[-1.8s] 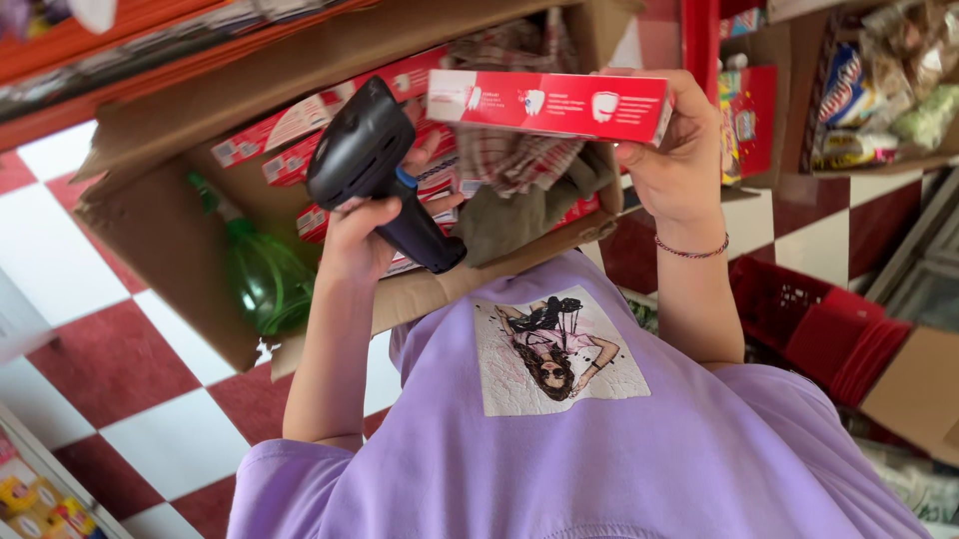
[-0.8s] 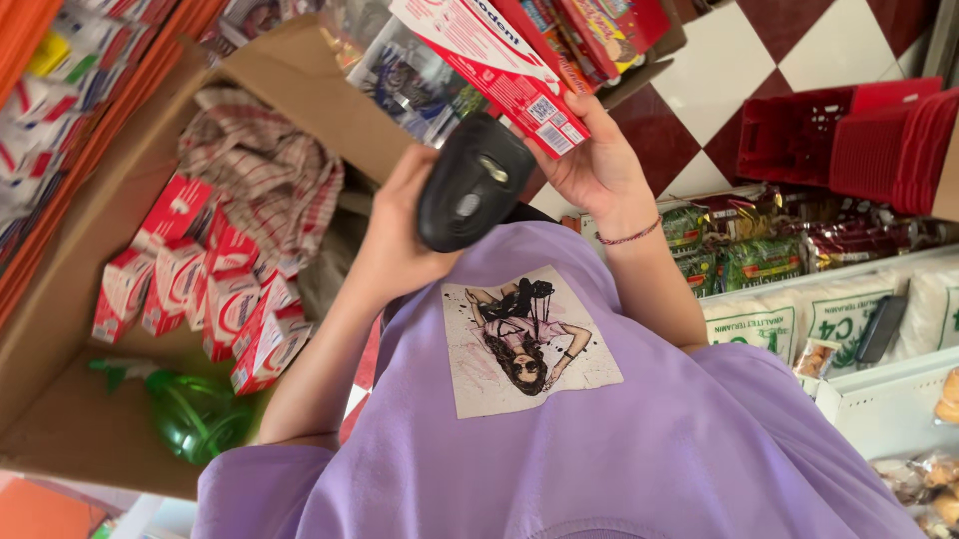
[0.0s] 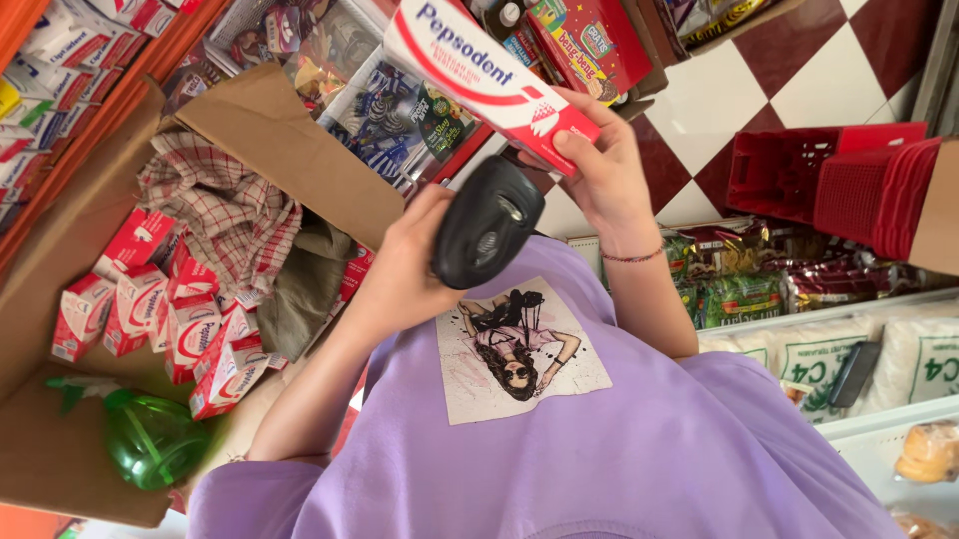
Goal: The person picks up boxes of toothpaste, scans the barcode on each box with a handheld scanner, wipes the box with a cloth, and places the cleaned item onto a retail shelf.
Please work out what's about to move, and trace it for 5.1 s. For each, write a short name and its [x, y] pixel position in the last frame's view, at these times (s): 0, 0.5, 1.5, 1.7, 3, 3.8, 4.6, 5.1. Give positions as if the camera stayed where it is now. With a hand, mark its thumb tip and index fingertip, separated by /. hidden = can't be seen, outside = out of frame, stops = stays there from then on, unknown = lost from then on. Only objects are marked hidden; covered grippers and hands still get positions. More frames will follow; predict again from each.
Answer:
black handheld barcode scanner: [485, 225] [392, 216] [343, 158] [378, 93] [212, 54] [153, 75] outside outside
red and white Pepsodent toothpaste box: [491, 82] [528, 131] outside outside outside outside hidden hidden
red and white Pepsodent toothpaste box: hidden hidden hidden hidden hidden hidden [162, 251] [202, 224]
left hand: [467, 268]/[471, 210] [435, 256]/[409, 151] [450, 197]/[411, 98] [462, 161]/[429, 77] [389, 122]/[369, 89] [384, 129]/[374, 115] [163, 313]/[150, 312] [149, 336]/[119, 324]
right hand: [560, 134]/[546, 95] [575, 110]/[590, 57] [434, 90]/[417, 59] [460, 79]/[434, 33] outside outside [209, 242]/[163, 219] [223, 220]/[192, 184]

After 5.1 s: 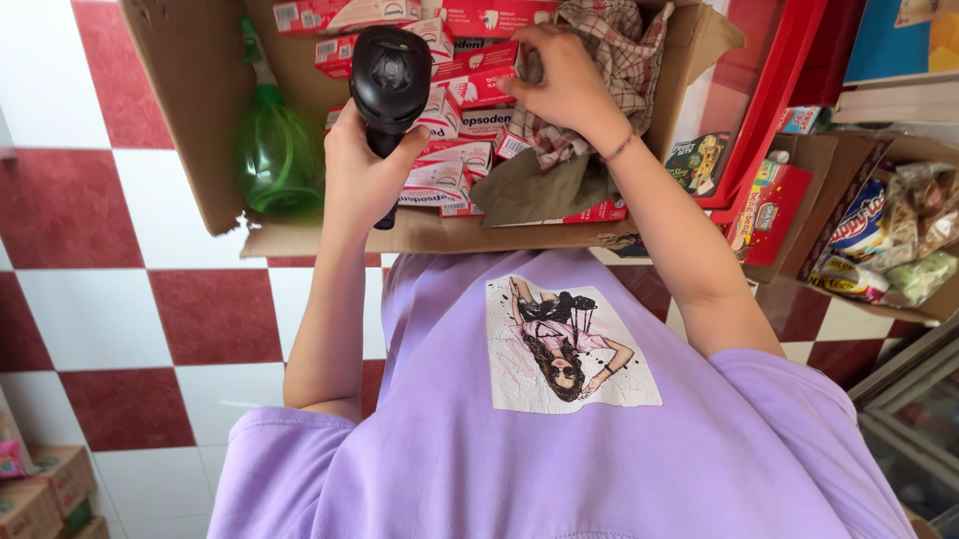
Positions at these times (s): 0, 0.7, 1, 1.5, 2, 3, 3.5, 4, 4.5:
black handheld barcode scanner: [390, 87] [499, 63] [524, 99] [438, 136] stops
red and white Pepsodent toothpaste box: [482, 75] [746, 168] [682, 213] [674, 183] [704, 167] [778, 181] [714, 201] [718, 211] [836, 204]
olive green cloth: [539, 190] [539, 190] [539, 190] [573, 145] [817, 87] [844, 144] [857, 139] [814, 181] [783, 216]
left hand: [420, 131]/[400, 102] [477, 128]/[467, 64] [498, 168]/[499, 100] [539, 150]/[562, 120] [714, 124]/[741, 90] [782, 214]/[838, 152] [815, 159]/[839, 108] [733, 273]/[836, 192] [719, 261]/[790, 251]
right hand: [501, 85]/[509, 39] [865, 149]/[832, 118] [758, 166]/[727, 148] [744, 176]/[725, 142] [777, 153]/[742, 120] [810, 170]/[799, 118] [771, 190]/[769, 156] [765, 196]/[769, 161] [884, 221]/[891, 176]

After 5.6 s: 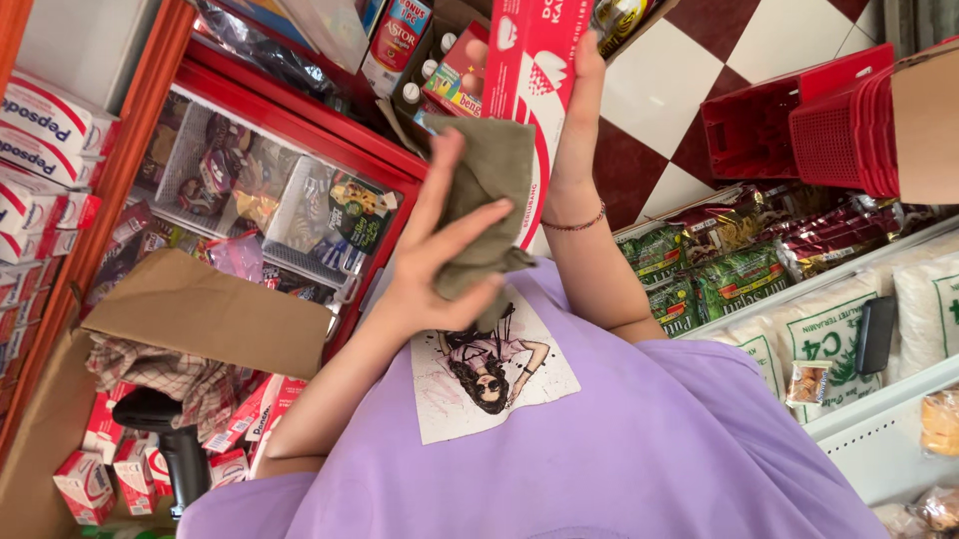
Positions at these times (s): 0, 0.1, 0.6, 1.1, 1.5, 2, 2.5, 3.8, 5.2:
red and white Pepsodent toothpaste box: [532, 105] [523, 105] [487, 175] [476, 163] [442, 40] [347, 135] [186, 103] [333, 236] [360, 231]
olive green cloth: [487, 202] [484, 207] [428, 118] [419, 114] [404, 181] [217, 269] [216, 276] [101, 431] [101, 431]
red and beige plaid cloth: [172, 377] [172, 377] [172, 377] [172, 377] [172, 377] [172, 377] [172, 377] [175, 325] [170, 314]
left hand: [481, 268]/[496, 200] [510, 274]/[511, 207] [437, 166]/[405, 68] [445, 158]/[396, 70] [428, 220]/[407, 164] [237, 294]/[161, 225] [309, 264]/[223, 275] [260, 287]/[235, 275] [330, 265]/[262, 251]
right hand: [598, 34]/[510, 26] [587, 48]/[512, 38] [516, 95]/[449, 78] [483, 101]/[448, 79] [489, 26]/[412, 16] [347, 70]/[273, 75] [229, 109]/[167, 117] [287, 166]/[248, 224] [321, 198]/[281, 120]

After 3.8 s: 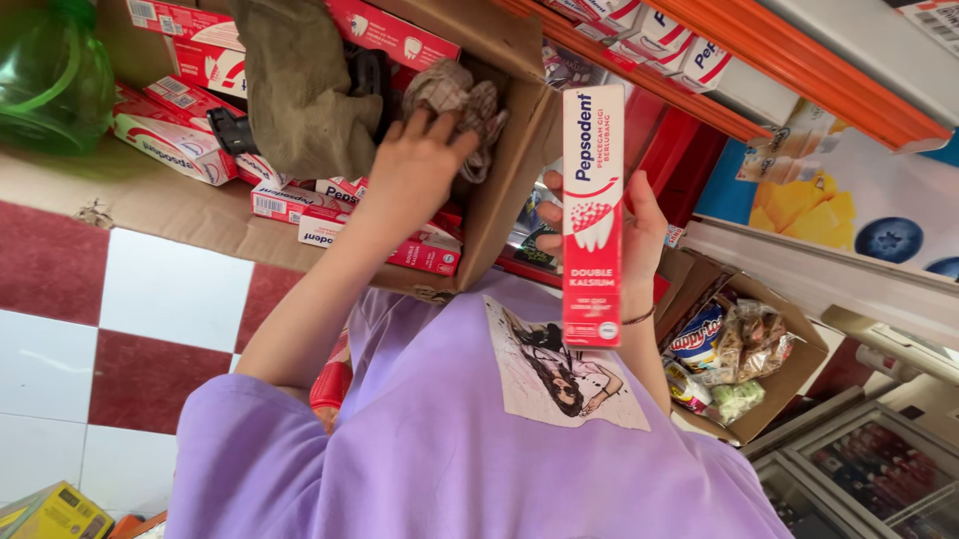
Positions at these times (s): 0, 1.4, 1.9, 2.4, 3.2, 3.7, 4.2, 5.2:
red and white Pepsodent toothpaste box: [592, 214] [596, 231] [676, 208] [594, 229] [657, 206] [613, 204] [550, 198] [520, 168]
olive green cloth: [300, 90] [300, 90] [300, 90] [300, 90] [300, 90] [300, 90] [300, 90] [323, 41]
red and beige plaid cloth: [454, 108] [639, 157] [555, 210] [591, 146] [607, 238] [592, 202] [454, 119] [346, 45]
left hand: [449, 154]/[464, 134] [609, 228]/[637, 185] [572, 267]/[590, 183] [615, 216]/[637, 104] [586, 284]/[622, 245] [578, 264]/[615, 201] [465, 34]/[433, 29] [330, 88]/[339, 20]
right hand: [645, 171]/[576, 149] [634, 200]/[649, 151] [711, 227]/[694, 164] [622, 218]/[604, 182] [691, 218]/[668, 176] [640, 199]/[637, 162] [578, 223]/[529, 186] [530, 207]/[490, 166]

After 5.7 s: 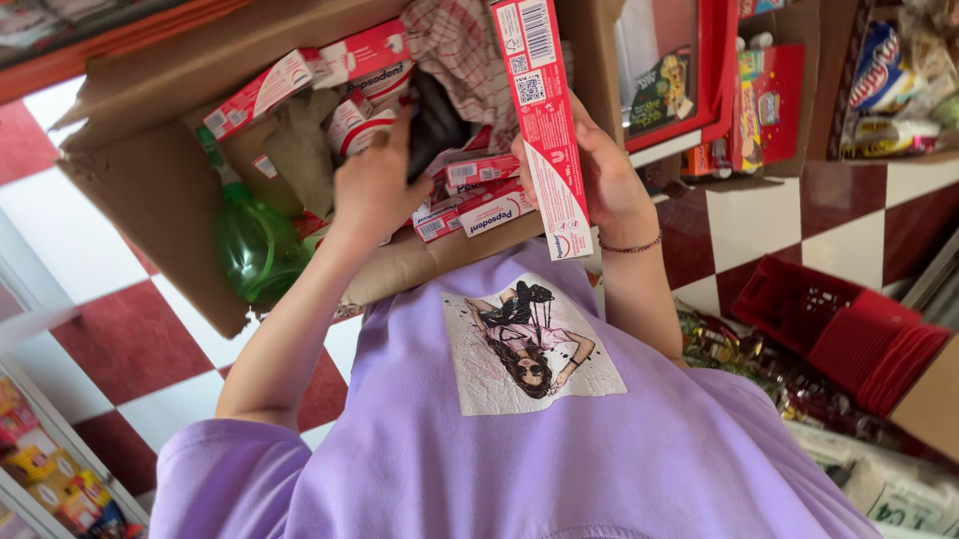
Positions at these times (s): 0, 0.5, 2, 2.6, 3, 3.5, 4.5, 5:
black handheld barcode scanner: [432, 123] [552, 141] outside outside outside outside outside [490, 36]
red and white Pepsodent toothpaste box: [542, 127] [570, 147] [641, 0] outside outside outside outside hidden
left hand: [428, 182]/[399, 99] [480, 238]/[479, 160] [497, 75]/outside outside outside outside outside [521, 153]/[519, 107]
right hand: [580, 125]/[534, 85] [604, 139]/[548, 106] [677, 115]/[629, 87] outside outside outside outside outside

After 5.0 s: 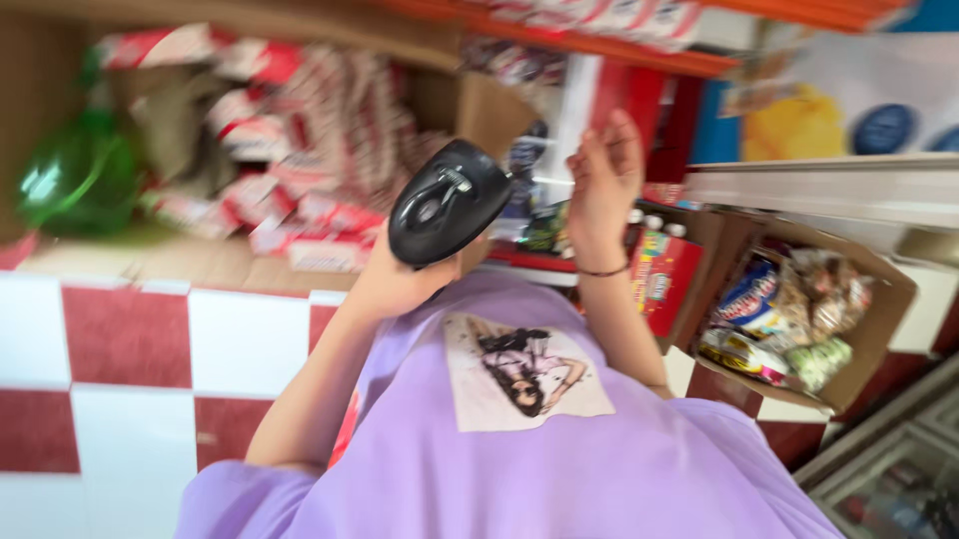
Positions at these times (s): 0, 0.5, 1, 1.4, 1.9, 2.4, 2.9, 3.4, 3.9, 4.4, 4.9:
black handheld barcode scanner: [448, 202] [153, 209] [151, 178] [178, 174] [409, 236] [465, 299] [492, 186] [438, 186] [481, 287] [519, 286] [522, 264]
red and white Pepsodent toothpaste box: [252, 132] [252, 132] [282, 151] [345, 182] [481, 254] [557, 242] [543, 271] [548, 198] [588, 184] [599, 174] [635, 131]
left hand: [452, 264]/[465, 230] [216, 248]/[203, 217] [189, 231]/[193, 191] [194, 243]/[219, 199] [413, 307]/[423, 267] [420, 320]/[461, 285] [484, 255]/[511, 209] [463, 240]/[474, 171] [487, 312]/[506, 262] [511, 316]/[533, 284] [513, 293]/[535, 262]
right hand: [591, 139]/[613, 116] [295, 189]/[278, 146] [299, 149]/[314, 116] [428, 176]/[445, 145] [533, 224]/[484, 207] [567, 245]/[565, 192] [531, 303]/[556, 220] [628, 231]/[627, 203] [667, 158]/[655, 146] [585, 211]/[633, 131] [600, 190]/[637, 147]

